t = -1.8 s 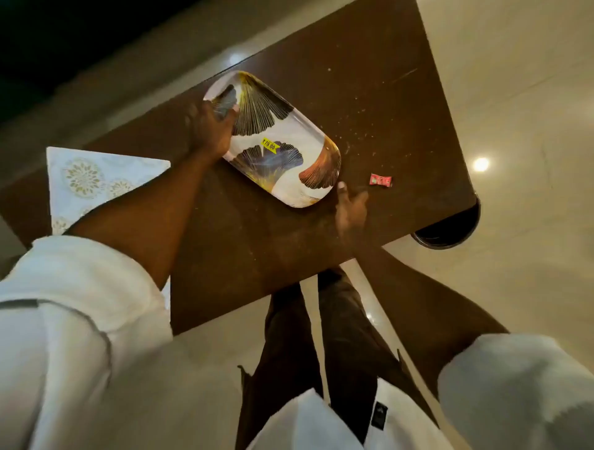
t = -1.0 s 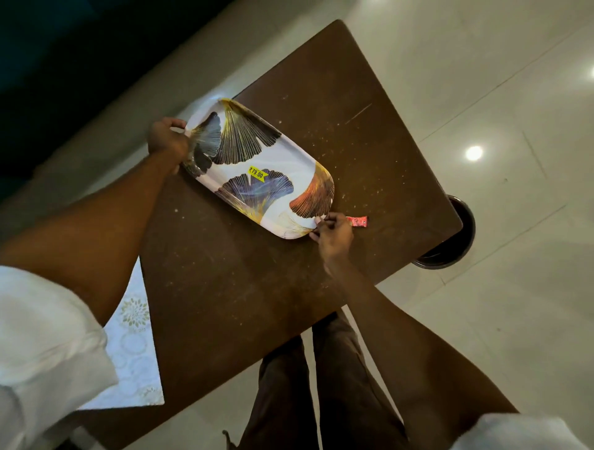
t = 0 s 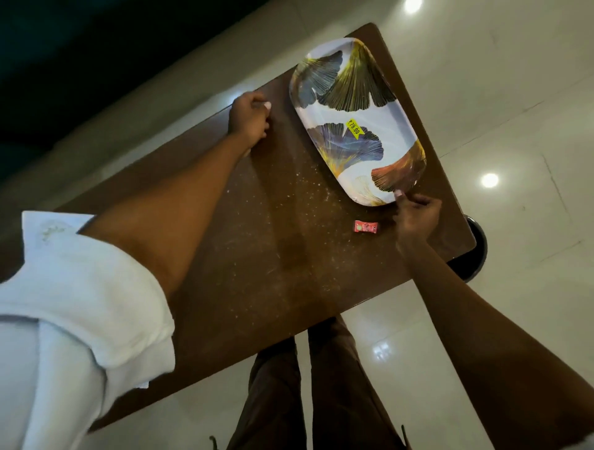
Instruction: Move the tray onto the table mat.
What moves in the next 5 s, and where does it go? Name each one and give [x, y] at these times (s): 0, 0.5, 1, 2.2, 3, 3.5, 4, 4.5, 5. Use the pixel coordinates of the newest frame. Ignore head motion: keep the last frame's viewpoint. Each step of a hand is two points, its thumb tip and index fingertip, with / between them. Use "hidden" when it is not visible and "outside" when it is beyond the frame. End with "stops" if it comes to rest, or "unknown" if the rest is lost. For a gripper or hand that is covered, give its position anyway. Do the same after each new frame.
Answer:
white and gold table mat: [56, 232] [56, 232] [55, 324] [75, 310] [186, 248] [199, 254] [202, 251] [204, 250] [207, 248]
left hand: [263, 106]/[265, 101] [103, 243]/[112, 240] [104, 361]/[100, 386] [115, 360]/[116, 376] [158, 318]/[140, 324] [168, 326]/[146, 326] stops
right hand: [396, 195]/[414, 199] [238, 200]/[256, 192] [121, 250]/[133, 226] [122, 239]/[127, 231] [280, 249]/[292, 235] [287, 255]/[303, 235] [288, 258]/[300, 234] [292, 263]/[307, 241] [293, 263]/[309, 244]

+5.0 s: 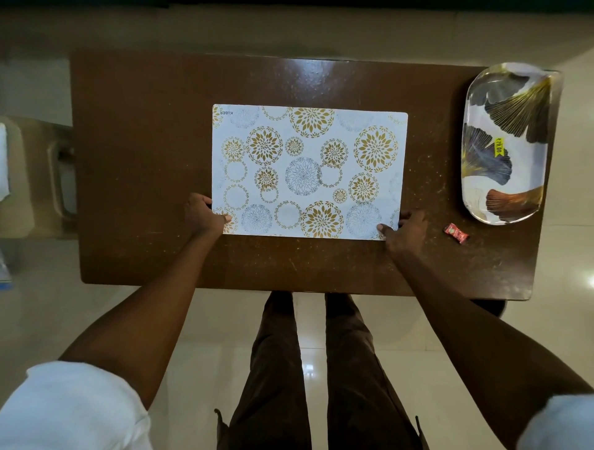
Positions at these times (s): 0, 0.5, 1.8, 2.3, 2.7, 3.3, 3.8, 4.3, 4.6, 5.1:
leaf-patterned tray: [508, 144] [508, 144] [482, 147] [473, 139] [388, 102] [305, 161] [314, 172] stops
left hand: [231, 218]/[207, 207] [241, 198]/[227, 182] [524, 71]/[507, 70] [472, 54]/[465, 55] [316, 54]/[309, 49] [230, 158]/[223, 156] [240, 164]/[232, 161] stops
right hand: [379, 228]/[403, 219] [390, 215]/[411, 212] [499, 215]/[503, 225] [510, 202]/[518, 207] [465, 132]/[472, 127] [378, 161]/[381, 153] [384, 174]/[389, 165] [384, 174]/[388, 166] [384, 170]/[387, 161] [383, 170]/[386, 161]

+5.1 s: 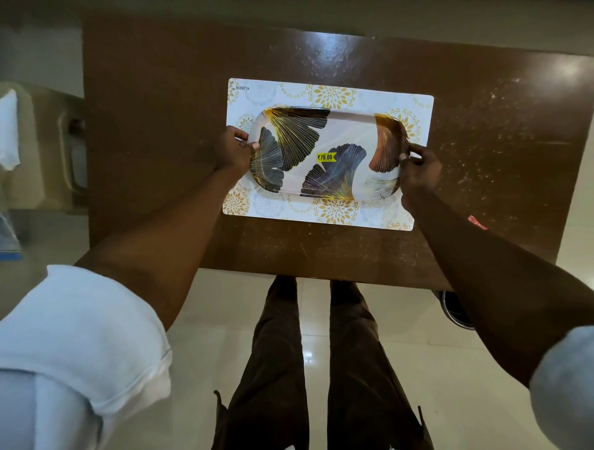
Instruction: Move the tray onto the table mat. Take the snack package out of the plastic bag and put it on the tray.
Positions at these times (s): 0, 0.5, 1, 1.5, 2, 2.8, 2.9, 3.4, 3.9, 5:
leaf-patterned tray: [329, 155] [318, 146] stops
clear plastic bag with blue zip: [8, 227] [8, 227] [8, 227] [8, 227] [8, 227] [8, 227] [8, 227] [8, 227] outside outside
left hand: [257, 145]/[246, 139] [250, 160]/[232, 156] [227, 33]/[201, 27] unknown
right hand: [404, 156]/[408, 147] [415, 167]/[422, 165] [536, 38]/[535, 45] unknown

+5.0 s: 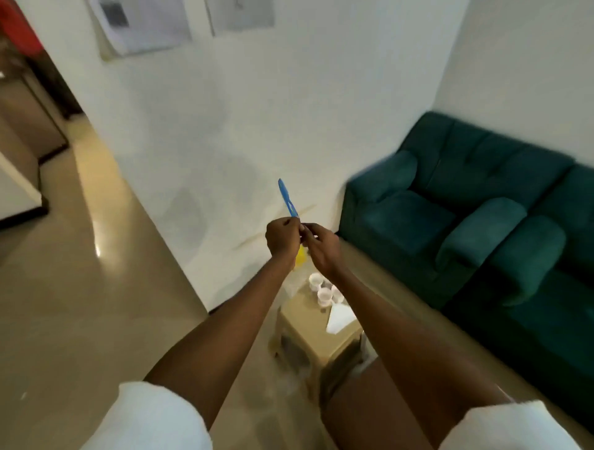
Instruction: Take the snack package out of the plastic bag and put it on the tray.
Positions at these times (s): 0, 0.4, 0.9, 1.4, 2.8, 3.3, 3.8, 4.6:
clear plastic bag with blue zip: [295, 232] [398, 218] outside outside outside outside outside outside
yellow snack packet: [300, 257] [382, 239] outside outside outside outside outside outside
left hand: [300, 223]/[307, 228] [411, 178]/[420, 189] outside outside outside outside outside outside
right hand: [306, 225]/[300, 226] [419, 186]/[413, 187] outside outside outside unknown

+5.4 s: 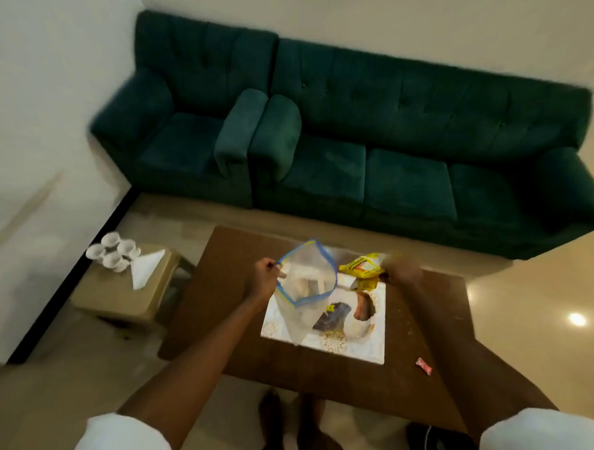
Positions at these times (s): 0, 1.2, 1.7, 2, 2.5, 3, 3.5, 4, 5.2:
clear plastic bag with blue zip: [305, 289] [218, 310] [214, 312] [217, 309] stops
yellow snack packet: [363, 266] [315, 306] [309, 289] [306, 288] [310, 293] [320, 303] [335, 313] stops
yellow snack packet: [367, 280] [309, 303] [291, 299] [297, 289] [297, 289] [297, 289] [297, 289] [301, 295] [302, 288]
left hand: [274, 271]/[280, 274] [257, 329]/[243, 309] [254, 327]/[238, 306] [272, 309]/[261, 292] [300, 288]/[295, 284] [316, 307]/[307, 298] [323, 324]/[325, 333] [290, 291]/[282, 289] [295, 288]/[289, 291]
right hand: [384, 267]/[384, 270] [308, 285]/[314, 274] [289, 283]/[293, 268] [304, 275]/[307, 275] [317, 293]/[320, 301] [328, 298]/[328, 298] [340, 307]/[339, 298] [313, 295]/[318, 297] [334, 298]/[339, 298]

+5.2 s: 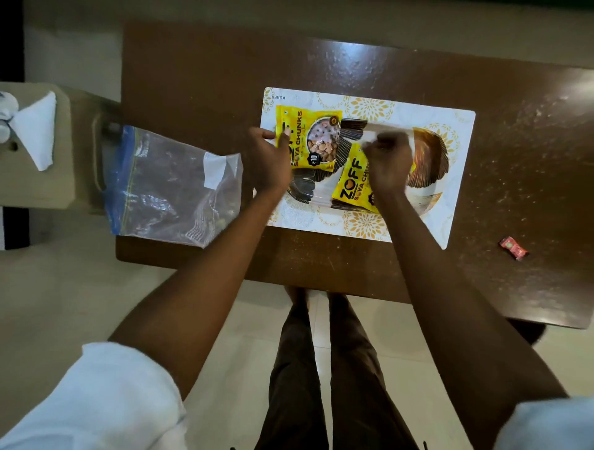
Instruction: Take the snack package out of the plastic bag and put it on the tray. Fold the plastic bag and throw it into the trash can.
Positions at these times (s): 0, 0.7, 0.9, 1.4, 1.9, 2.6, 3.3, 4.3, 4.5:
clear plastic bag with blue zip: [175, 186] [175, 186] [175, 186] [175, 186] [175, 186] [175, 186] [175, 186] [123, 173] [94, 146]
yellow snack packet: [368, 181] [368, 181] [337, 180] [309, 182] [309, 174] [305, 177] [291, 191] stops
yellow snack packet: [309, 138] [308, 126] stops
left hand: [294, 140]/[284, 146] [345, 178]/[336, 174] [311, 182]/[303, 177] [285, 172]/[278, 163] [280, 166]/[280, 152] [261, 170]/[256, 163] [141, 209]/[141, 208] [122, 215]/[109, 220] [69, 197]/[45, 198]
right hand: [372, 152]/[382, 149] [380, 179]/[388, 179] [356, 184]/[363, 177] [326, 185]/[334, 182] [326, 177]/[333, 173] [334, 168]/[344, 167] [164, 140]/[186, 139] [157, 137]/[152, 132] [134, 102]/[131, 89]

